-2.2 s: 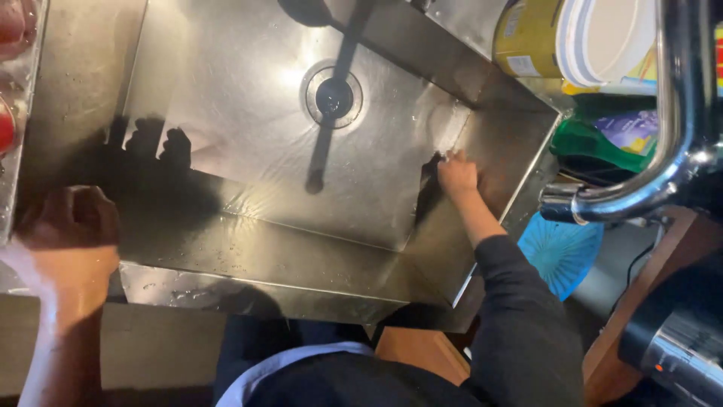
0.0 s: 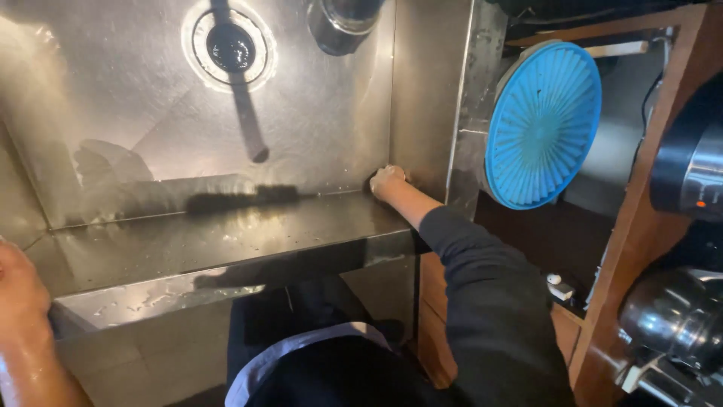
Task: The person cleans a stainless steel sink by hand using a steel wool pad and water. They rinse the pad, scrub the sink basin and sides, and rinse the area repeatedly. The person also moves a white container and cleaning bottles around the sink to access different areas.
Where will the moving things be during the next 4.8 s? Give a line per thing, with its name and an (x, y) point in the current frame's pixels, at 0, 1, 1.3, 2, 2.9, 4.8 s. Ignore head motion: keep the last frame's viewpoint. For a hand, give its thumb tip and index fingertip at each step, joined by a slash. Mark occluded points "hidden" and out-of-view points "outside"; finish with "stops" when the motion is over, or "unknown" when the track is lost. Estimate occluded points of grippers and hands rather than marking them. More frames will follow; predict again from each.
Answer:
steel wool pad: (390, 173) (279, 200) (319, 189) (152, 199) hidden (108, 172)
right hand: (382, 189)/(380, 190) (304, 200)/(299, 198) (329, 197)/(317, 195) (185, 203)/(171, 198) (136, 221)/(131, 217) (119, 176)/(104, 169)

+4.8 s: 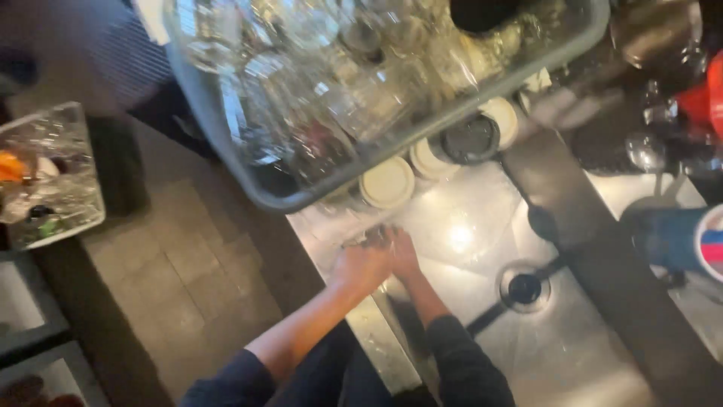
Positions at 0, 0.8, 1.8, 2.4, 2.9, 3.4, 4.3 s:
steel wool pad: (382, 234) (483, 178) (591, 348) (608, 393) outside outside outside
left hand: (383, 256)/(377, 266) (388, 248)/(378, 257) (366, 240)/(360, 245) (346, 235)/(337, 243) (354, 223)/(340, 234) (351, 222)/(337, 227) (368, 231)/(359, 233)
right hand: (383, 241)/(382, 231) (465, 190)/(480, 174) (567, 346)/(585, 337) (581, 392)/(603, 396) outside outside outside

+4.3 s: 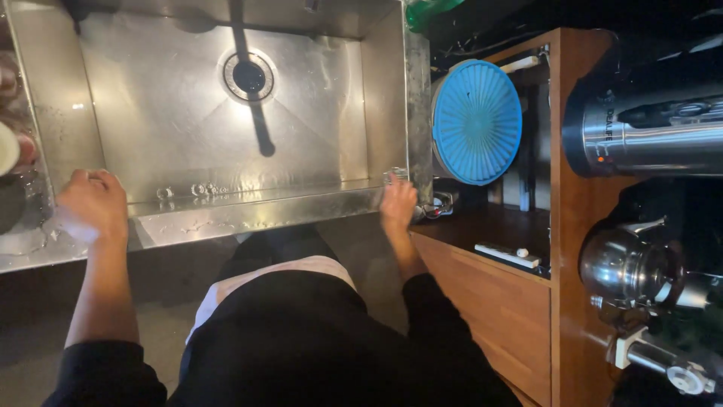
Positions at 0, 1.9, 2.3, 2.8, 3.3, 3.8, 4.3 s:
steel wool pad: (394, 176) outside outside outside outside hidden hidden
left hand: (96, 176)/(97, 186) (99, 187)/(100, 179) (293, 71)/(287, 57) (223, 42)/(237, 54) (231, 111)/(237, 113) (215, 139)/(219, 127) (302, 181)/(291, 172)
right hand: (380, 189)/(383, 175) (271, 50)/(275, 65) (273, 69)/(272, 52) outside outside (310, 121)/(304, 120) outside

